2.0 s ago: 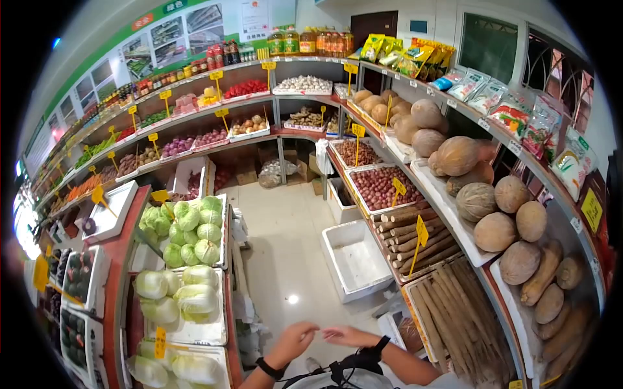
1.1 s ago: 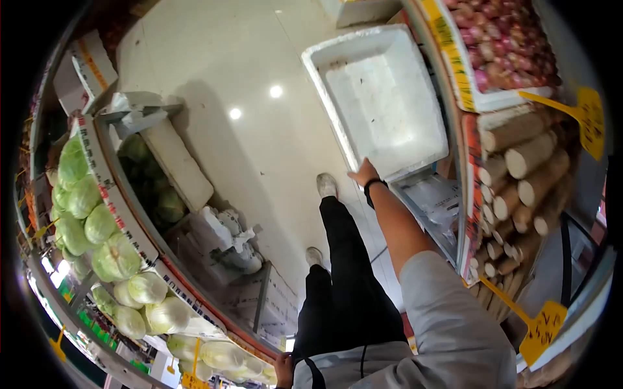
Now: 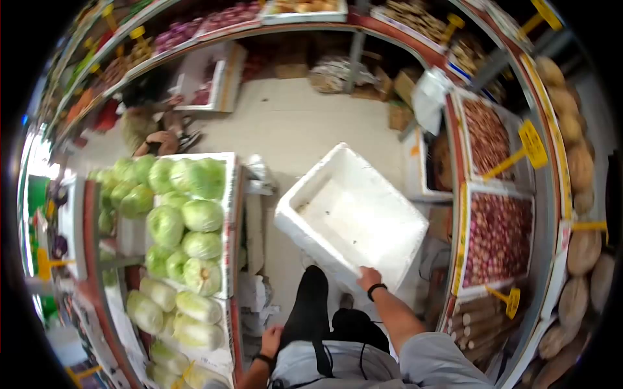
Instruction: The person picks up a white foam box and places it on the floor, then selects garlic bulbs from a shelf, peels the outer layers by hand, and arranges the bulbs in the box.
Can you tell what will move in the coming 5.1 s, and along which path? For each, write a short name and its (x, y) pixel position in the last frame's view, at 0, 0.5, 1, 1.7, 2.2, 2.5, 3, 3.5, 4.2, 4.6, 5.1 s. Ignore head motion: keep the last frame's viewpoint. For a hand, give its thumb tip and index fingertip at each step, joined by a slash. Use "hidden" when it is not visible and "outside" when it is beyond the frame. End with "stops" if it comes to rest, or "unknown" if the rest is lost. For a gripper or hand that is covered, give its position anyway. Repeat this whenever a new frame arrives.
white foam box: (350, 219) (350, 139) (357, 91) (355, 97) (354, 109) (330, 92) stops
left hand: (279, 325)/(282, 326) (262, 261)/(266, 264) (282, 176)/(283, 177) (305, 132)/(307, 136) (326, 130)/(328, 134) (327, 102)/(328, 107) (320, 57)/(322, 61) (301, 66)/(303, 71) (336, 57)/(335, 63) (345, 78)/(341, 82) (323, 61)/(321, 66)
right hand: (357, 276)/(360, 268) (373, 197)/(372, 192) (378, 140)/(374, 138) (373, 128)/(371, 127) (375, 136)/(374, 135) (382, 112)/(381, 115) (436, 78)/(434, 80) (429, 83)/(427, 84) outside unknown

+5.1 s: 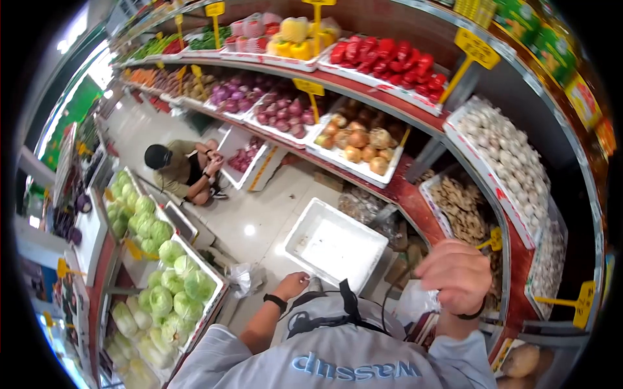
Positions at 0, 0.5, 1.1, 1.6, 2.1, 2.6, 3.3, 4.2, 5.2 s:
white garlic bulb: hidden hidden hidden (547, 190) (550, 188) (488, 219) (445, 219) (462, 228) (417, 223)
white garlic bulb: hidden hidden hidden hidden hidden (546, 188) (532, 171) (526, 206) (438, 219)
left hand: (308, 278)/(308, 274) (301, 271)/(303, 270) (320, 258)/(321, 257) (348, 246)/(348, 244) (399, 235)/(398, 234) (492, 208)/(490, 210) (445, 204)/(448, 207) (465, 211)/(461, 221) (425, 220)/(423, 223)
right hand: (438, 299)/(423, 280) (450, 286)/(448, 280) (489, 287)/(487, 284) (544, 192)/(551, 184) (551, 184)/(549, 182) (485, 228)/(490, 216) (533, 172)/(537, 169) (538, 208)/(529, 195) (446, 218)/(438, 209)

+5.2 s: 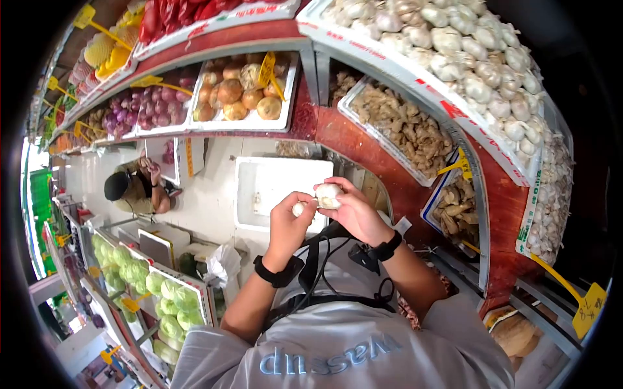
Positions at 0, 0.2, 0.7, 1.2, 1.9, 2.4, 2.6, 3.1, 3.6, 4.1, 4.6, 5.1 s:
white garlic bulb: (299, 209) (282, 213) (266, 223) (256, 203) (275, 208) (278, 210) (282, 205) (321, 211) (321, 216) (321, 216) (321, 216) hidden
white garlic bulb: (329, 195) (304, 202) (298, 218) (312, 215) (316, 219) (318, 220) (318, 220) (318, 220) (318, 220) (318, 220) (318, 220) hidden
left hand: (312, 200)/(312, 202) (291, 207)/(293, 208) (268, 217)/(270, 217) (251, 194)/(256, 196) (271, 205)/(274, 203) (274, 207)/(277, 207) (276, 204)/(280, 203) (275, 207)/(278, 206) (269, 210)/(273, 209) (228, 211)/(233, 211) (248, 210)/(252, 208) (293, 211)/(296, 205)
right hand: (342, 191)/(328, 177) (304, 203)/(300, 190) (293, 218)/(290, 212) (303, 211)/(309, 211) (312, 217)/(312, 216) (282, 204)/(282, 206) (282, 207)/(280, 205) (318, 211)/(318, 211) (307, 204)/(310, 205) (311, 196)/(309, 198) (410, 178)/(408, 173) (540, 153)/(553, 134)

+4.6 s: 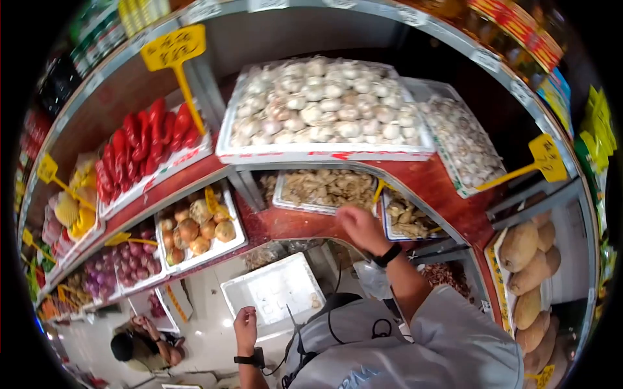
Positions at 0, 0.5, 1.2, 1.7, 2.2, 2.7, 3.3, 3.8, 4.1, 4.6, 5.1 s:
white garlic bulb: hidden (410, 120) (411, 133) (325, 253) (315, 266) (319, 260) (315, 271) (312, 279) (283, 285) (262, 284) (288, 270)
white garlic bulb: hidden hidden hidden (397, 111) (388, 107) (423, 140) (342, 227) (316, 248) (298, 275) (282, 293) (309, 283)
left hand: (252, 311)/(254, 308) (285, 291)/(284, 286) (308, 254)/(309, 245) (321, 238)/(327, 239) (313, 251)/(312, 247) (316, 244)/(316, 244) (342, 228)/(341, 217) (310, 267)/(317, 266) (277, 287)/(278, 271) (267, 295)/(258, 280) (285, 281)/(275, 266)
right hand: (343, 216)/(339, 214) (415, 127)/(415, 107) (412, 143)/(417, 130) (384, 162)/(386, 143) (388, 114)/(389, 98) (428, 129)/(412, 125) (349, 234)/(333, 199) (311, 258)/(305, 241) (292, 272)/(290, 273) (275, 294)/(256, 267) (301, 278)/(283, 254)

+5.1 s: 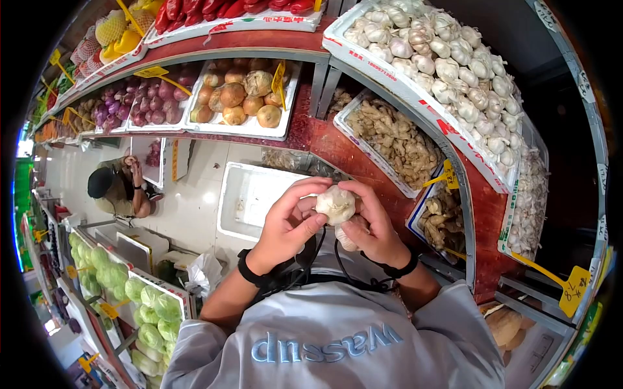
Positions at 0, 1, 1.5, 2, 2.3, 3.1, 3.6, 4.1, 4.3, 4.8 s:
white garlic bulb: (336, 205) (268, 223) (251, 228) (273, 235) (279, 237) (264, 232) (272, 229) (303, 213) (304, 213) (291, 204)
white garlic bulb: (350, 234) (284, 236) (248, 222) (285, 234) (292, 230) (299, 219) stops
left hand: (325, 216)/(326, 191) (263, 219)/(273, 198) (247, 216)/(260, 210) (279, 228)/(287, 228) (275, 230)/(279, 231) (259, 226)/(263, 227) (263, 228)/(269, 227) (267, 225)/(272, 226) stops
right hand: (343, 222)/(341, 182) (272, 234)/(269, 202) (246, 217)/(250, 207) (282, 240)/(283, 226) (288, 230)/(290, 231) (298, 215)/(298, 212) (266, 224)/(268, 228) (300, 210)/(302, 205) (301, 212)/(301, 210) (290, 204)/(293, 197)

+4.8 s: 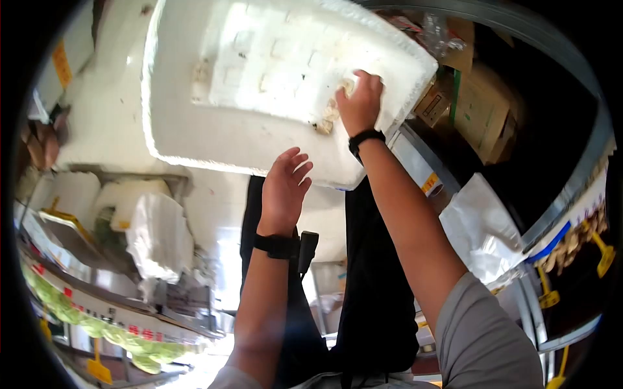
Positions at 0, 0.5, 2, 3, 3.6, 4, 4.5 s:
white foam box: (282, 78) (290, 88) (358, 191) stops
white garlic bulb: (331, 114) (338, 117) (306, 197) stops
white garlic bulb: (324, 126) (331, 130) (295, 199) stops
white garlic bulb: (347, 88) (359, 97) (331, 196) stops
white garlic bulb: (341, 106) (352, 111) (319, 198) stops
left hand: (287, 154)/(298, 147) (230, 233)/(237, 227) (291, 309)/(290, 301) outside unknown
right hand: (343, 86)/(356, 71) (365, 157)/(365, 155) (320, 248)/(318, 242) (370, 388)/(370, 381) (399, 385)/(401, 378) outside/(421, 387) outside

